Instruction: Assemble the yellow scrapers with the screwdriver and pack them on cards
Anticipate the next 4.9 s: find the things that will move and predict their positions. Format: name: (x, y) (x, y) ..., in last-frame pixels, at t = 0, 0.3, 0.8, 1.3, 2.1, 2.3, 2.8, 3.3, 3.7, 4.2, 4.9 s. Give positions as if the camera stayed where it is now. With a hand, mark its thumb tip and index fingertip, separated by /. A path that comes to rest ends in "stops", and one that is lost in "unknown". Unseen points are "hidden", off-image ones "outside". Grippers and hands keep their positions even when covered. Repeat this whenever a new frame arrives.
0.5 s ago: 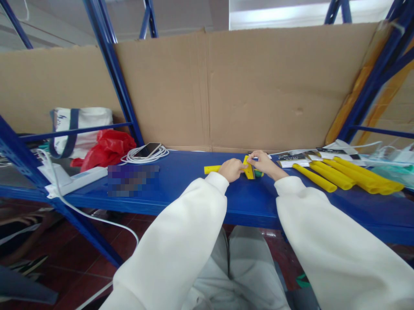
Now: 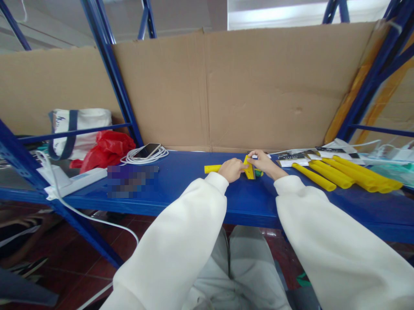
yellow scraper: (246, 168) (244, 162) (243, 161) (243, 160) (241, 156) (234, 146) (235, 160) stops
left hand: (241, 170)/(248, 168) (240, 164)/(246, 162) (240, 164)/(244, 161) (240, 164)/(244, 156) (235, 162)/(240, 149) (233, 150)/(236, 139) (239, 163)/(240, 162) stops
right hand: (247, 159)/(246, 157) (246, 153)/(246, 150) (240, 158)/(243, 163) (243, 158)/(244, 161) (258, 153)/(257, 150) (266, 161)/(269, 149) (263, 163)/(262, 160) (266, 165)/(261, 164) (262, 167)/(260, 168) (256, 162)/(256, 164) (242, 160)/(244, 161)

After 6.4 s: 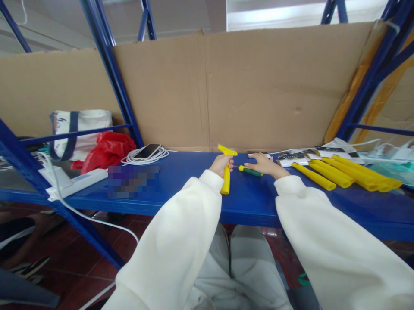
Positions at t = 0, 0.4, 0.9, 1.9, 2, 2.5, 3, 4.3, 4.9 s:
green and yellow screwdriver: (249, 171) (249, 169) (249, 160) (258, 153) (260, 149) (258, 148) (259, 148) (261, 147) (258, 149)
left hand: (233, 157)/(233, 155) (230, 155)/(229, 154) (230, 156)/(229, 154) (231, 158)/(229, 156) (231, 160)/(230, 157) (234, 162)/(235, 159) (235, 161)/(236, 159) stops
right hand: (243, 164)/(246, 158) (252, 173)/(255, 171) (246, 150)/(253, 156) (265, 137)/(269, 147) (269, 134)/(272, 145) (270, 131)/(270, 144) (271, 132)/(271, 144) (271, 132)/(272, 144) (265, 134)/(268, 142)

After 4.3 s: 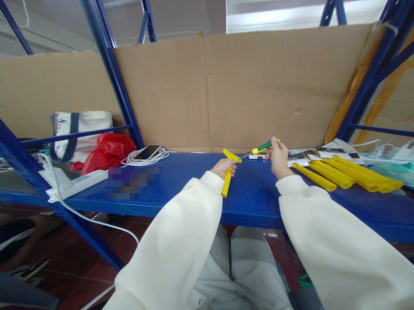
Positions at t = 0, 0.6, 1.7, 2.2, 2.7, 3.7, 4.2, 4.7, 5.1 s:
green and yellow screwdriver: (261, 148) (258, 150) (254, 149) stops
right hand: (271, 133)/(272, 145) (265, 135)/(268, 143) (262, 135)/(264, 142) stops

